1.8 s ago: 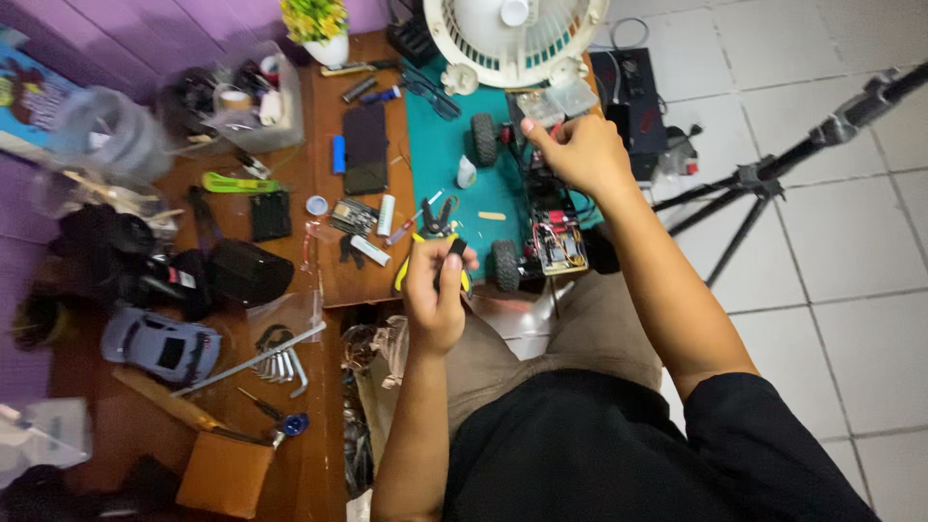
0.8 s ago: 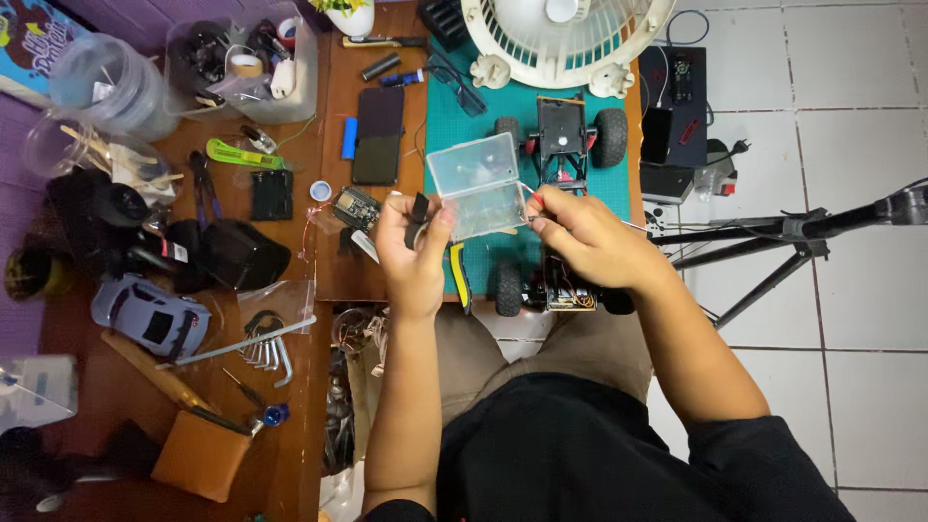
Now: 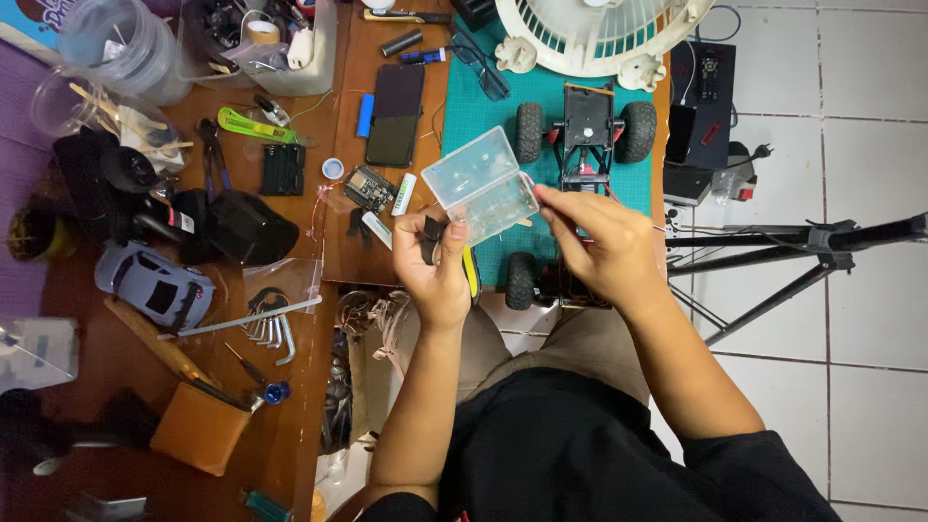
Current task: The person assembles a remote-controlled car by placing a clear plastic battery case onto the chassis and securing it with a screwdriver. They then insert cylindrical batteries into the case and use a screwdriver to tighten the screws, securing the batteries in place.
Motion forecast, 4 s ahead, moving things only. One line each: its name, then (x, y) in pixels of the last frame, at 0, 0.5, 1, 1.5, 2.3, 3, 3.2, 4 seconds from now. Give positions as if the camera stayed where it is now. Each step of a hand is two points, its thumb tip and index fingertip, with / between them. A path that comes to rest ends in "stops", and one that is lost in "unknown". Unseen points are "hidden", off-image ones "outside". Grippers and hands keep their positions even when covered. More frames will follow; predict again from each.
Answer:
clear plastic battery case: (480, 187) (494, 179) (498, 181) (497, 186) (482, 195) (487, 216) (492, 203) (517, 274)
roll of black electrical tape: (431, 238) (434, 229) (445, 246) (443, 255) (505, 255) (513, 272) (510, 268) hidden
left hand: (457, 228)/(439, 228) (454, 220)/(443, 222) (471, 234)/(457, 231) (475, 239)/(450, 245) (530, 237)/(531, 218) (544, 253)/(542, 238) (541, 248)/(538, 235) (543, 265)/(548, 241)
right hand: (546, 211)/(543, 186) (554, 208)/(555, 197) (560, 211)/(565, 201) (553, 228)/(554, 215) (542, 226)/(546, 214) (559, 246)/(554, 229) (556, 248)/(555, 231) (564, 259)/(556, 256)

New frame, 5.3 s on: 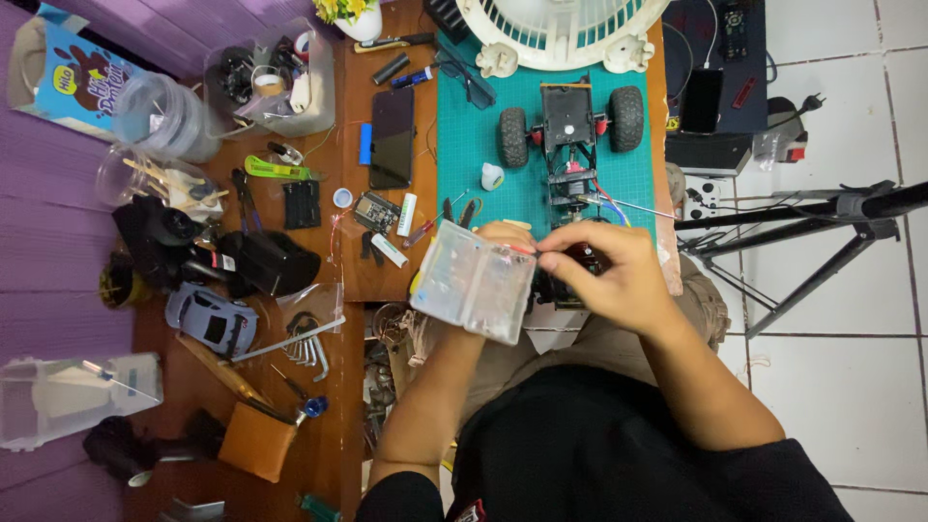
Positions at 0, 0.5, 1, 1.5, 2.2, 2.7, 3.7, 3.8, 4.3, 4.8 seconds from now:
clear plastic battery case: (473, 283) (477, 248) (518, 194) (518, 158) (482, 201) (479, 198) (557, 145) (560, 142) (529, 228) (500, 120)
left hand: (532, 268)/(530, 249) (518, 256)/(517, 235) (520, 239)/(518, 218) (525, 223)/(530, 203) (513, 236)/(513, 204) (520, 234)/(523, 208) (513, 224)/(512, 221) (514, 221)/(513, 220) (524, 218)/(514, 208) (473, 194)/(477, 196)
right hand: (546, 264)/(547, 247) (547, 244)/(544, 226) (551, 251)/(546, 234) (541, 233)/(534, 228) (536, 245)/(533, 233) (544, 232)/(534, 240) (546, 208)/(541, 199) (537, 214)/(537, 196) (511, 191)/(550, 189) (534, 135)/(552, 140)

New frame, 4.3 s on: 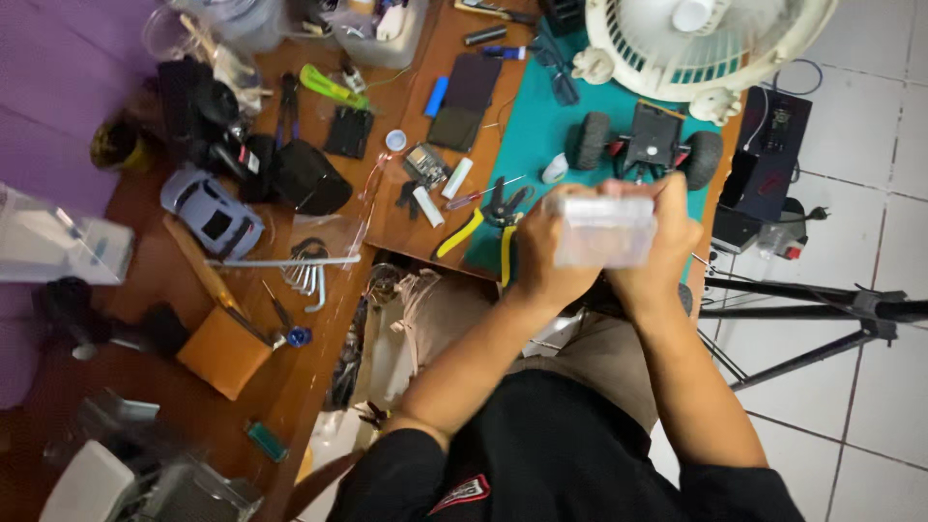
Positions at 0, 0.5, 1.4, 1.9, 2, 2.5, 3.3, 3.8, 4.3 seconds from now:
clear plastic battery case: (603, 232) (601, 126) (564, 135) (567, 158) (567, 159) (578, 168) (573, 154) (579, 157) (661, 202)
left hand: (608, 220)/(600, 208) (573, 182)/(574, 185) (579, 192)/(582, 169) (577, 194)/(585, 175) (578, 195)/(587, 178) (587, 200)/(593, 183) (582, 193)/(592, 177) (587, 198)/(603, 187) (640, 240)/(635, 234)
right hand: (599, 192)/(637, 202) (627, 150)/(646, 159) (591, 195)/(594, 175) (617, 199)/(601, 196) (621, 191)/(602, 193) (619, 202)/(629, 162) (618, 204)/(621, 157) (653, 195)/(645, 114) (684, 263)/(648, 207)

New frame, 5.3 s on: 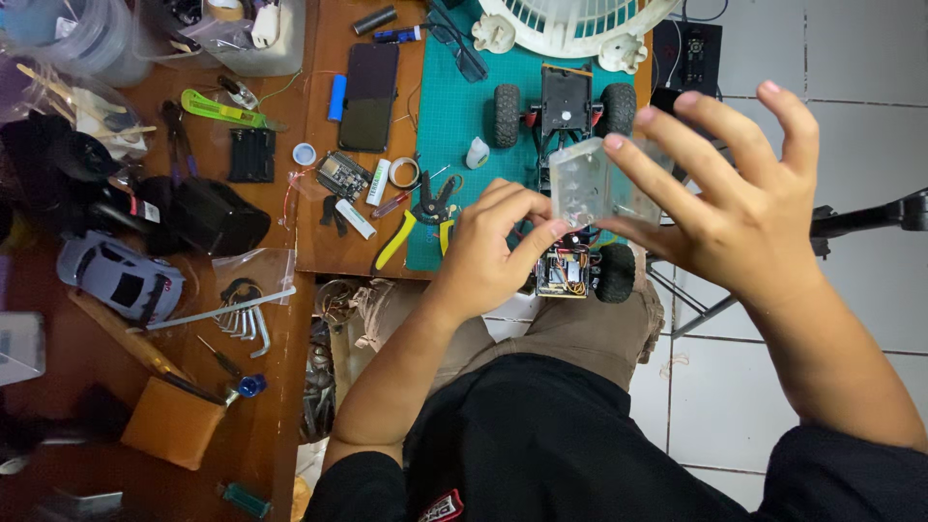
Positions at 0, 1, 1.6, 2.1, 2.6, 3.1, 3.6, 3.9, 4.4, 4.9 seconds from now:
clear plastic battery case: (603, 183) (610, 198) (615, 197) (608, 189) (606, 197) (605, 200) (605, 202) (604, 200) (613, 199) (626, 187)
left hand: (564, 227)/(550, 222) (549, 260)/(543, 217) (547, 232)/(551, 224) (547, 216)/(544, 209) (549, 215)/(548, 207) (545, 219)/(547, 213) (544, 223)/(545, 216) (544, 214)/(546, 216) (547, 207)/(541, 189) (558, 207)/(561, 196)
right hand: (605, 210)/(612, 134) (593, 242)/(607, 139) (584, 244)/(625, 142) (575, 234)/(630, 135) (575, 228)/(626, 133) (578, 238)/(583, 202) (572, 242)/(577, 214) (573, 241)/(575, 213) (576, 232)/(581, 206) (589, 216)/(595, 192)

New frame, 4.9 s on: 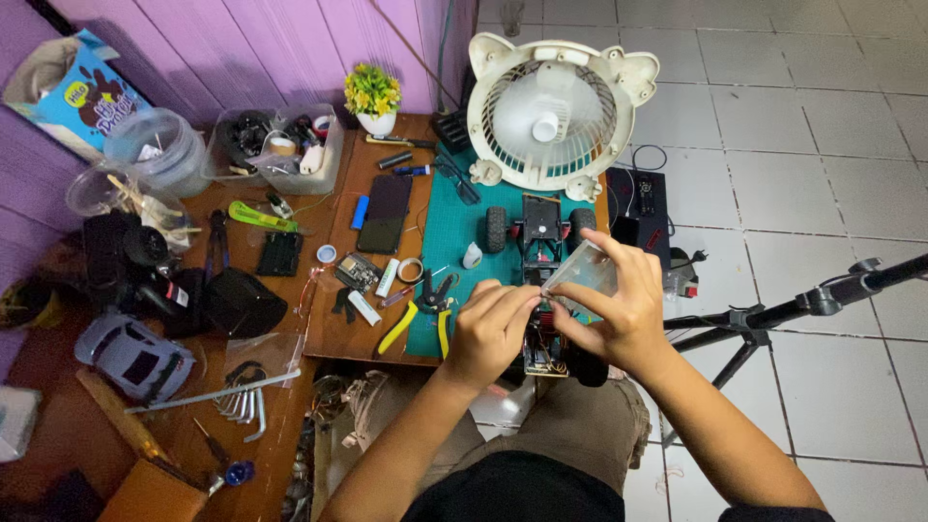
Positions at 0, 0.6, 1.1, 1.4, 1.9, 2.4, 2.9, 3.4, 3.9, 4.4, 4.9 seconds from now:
clear plastic battery case: (583, 281) (581, 278) (579, 271) (579, 269) (573, 280) (579, 275) (577, 276) (578, 276) (579, 276) (577, 279) (587, 240)
left hand: (533, 298)/(534, 289) (535, 293)/(536, 290) (532, 294)/(530, 280) (533, 291)/(534, 281) (530, 273)/(530, 273) (520, 287)/(516, 269) (532, 299)/(532, 290) (532, 297)/(530, 291) (535, 295)/(532, 288) (530, 292)/(531, 294) (544, 270)/(544, 261)
right hand: (559, 306)/(559, 285) (557, 304)/(557, 284) (557, 301)/(559, 280) (556, 297)/(559, 277) (548, 294)/(550, 278) (551, 302)/(551, 281) (551, 303)/(552, 283) (553, 307)/(554, 283) (553, 303)/(557, 281) (548, 307)/(550, 285) (562, 277)/(564, 253)

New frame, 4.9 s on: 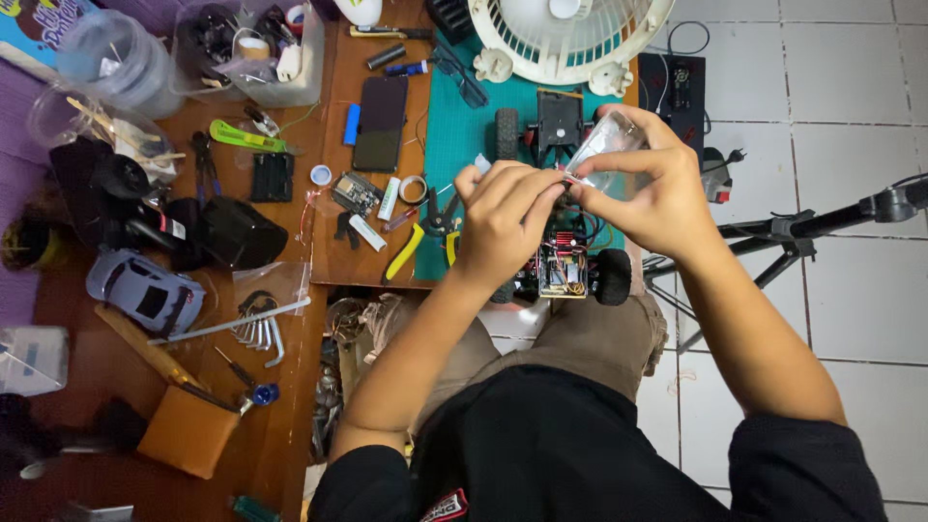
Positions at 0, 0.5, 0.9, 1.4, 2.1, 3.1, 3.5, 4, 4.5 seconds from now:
clear plastic battery case: (609, 151) (608, 142) (599, 157) (601, 167) (593, 171) (571, 158) stops
left hand: (559, 189)/(558, 179) (556, 166)/(557, 163) (550, 180)/(549, 179) (546, 195)/(549, 189) (536, 197)/(534, 196) (529, 192)/(517, 173) (486, 316)/(478, 306) (430, 376)/(416, 365) (456, 367)/(421, 343)
right hand: (579, 197)/(582, 168) (579, 181)/(583, 155) (577, 197)/(576, 171) (578, 204)/(582, 174) (703, 220)/(715, 236) (713, 270)/(714, 268) (693, 338)/(692, 333) (568, 403)/(555, 397) (518, 381)/(512, 379)

